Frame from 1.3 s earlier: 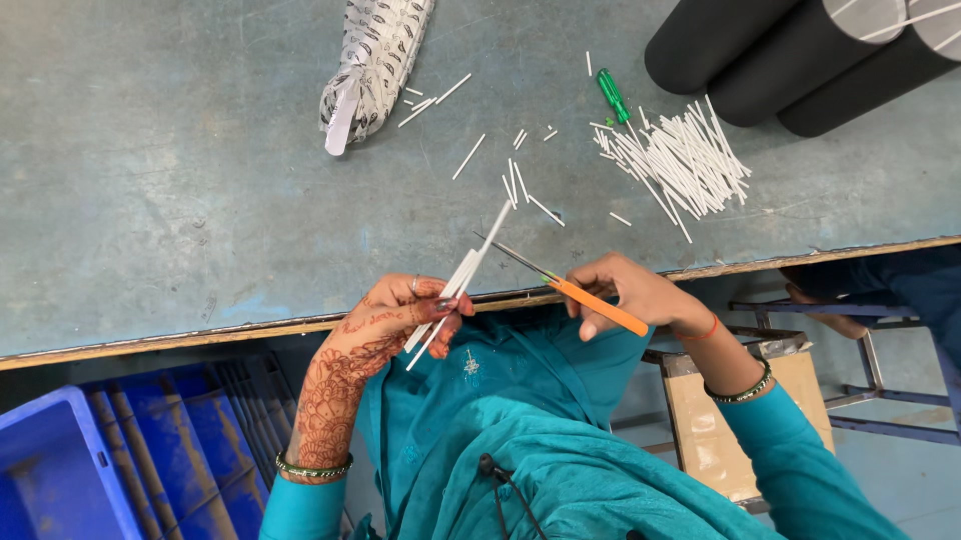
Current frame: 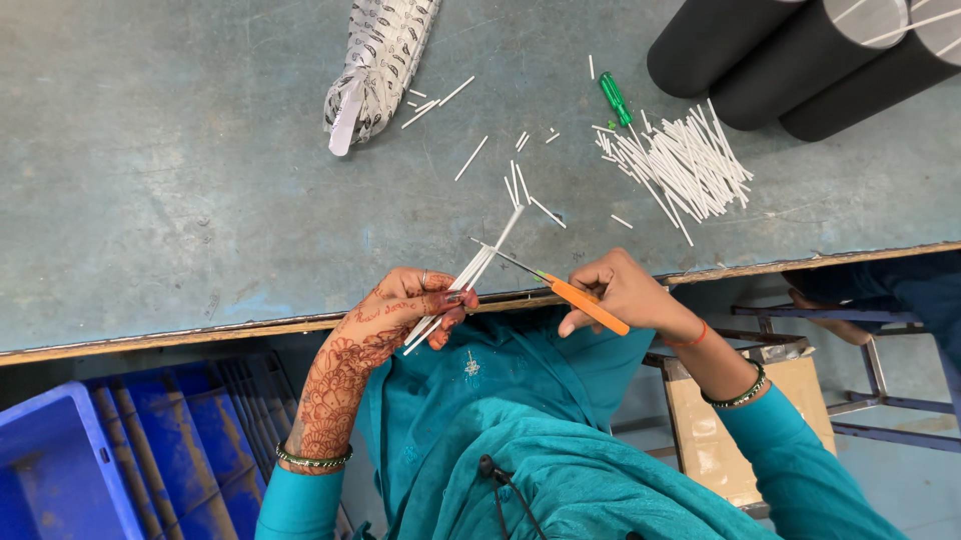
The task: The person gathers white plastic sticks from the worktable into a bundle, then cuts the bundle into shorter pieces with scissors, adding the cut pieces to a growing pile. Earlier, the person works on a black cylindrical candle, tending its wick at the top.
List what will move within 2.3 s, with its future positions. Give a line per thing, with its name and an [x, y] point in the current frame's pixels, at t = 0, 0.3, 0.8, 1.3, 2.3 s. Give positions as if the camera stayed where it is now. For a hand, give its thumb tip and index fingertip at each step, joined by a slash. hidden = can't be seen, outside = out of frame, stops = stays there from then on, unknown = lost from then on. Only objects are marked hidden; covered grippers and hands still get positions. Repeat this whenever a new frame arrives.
orange-handled scissors: [560, 287] [555, 279] [559, 227] [412, 176] [367, 197]
small bundle of white plastic sticks: [452, 295] [446, 287] [421, 243] [346, 231] [315, 228]
left hand: [454, 296]/[470, 304] [448, 288]/[466, 292] [419, 247]/[437, 239] [348, 229]/[359, 211] [315, 228]/[324, 213]
right hand: [562, 331]/[589, 315] [558, 316]/[579, 306] [552, 270]/[577, 240] [451, 204]/[460, 197] [447, 201]/[498, 145]

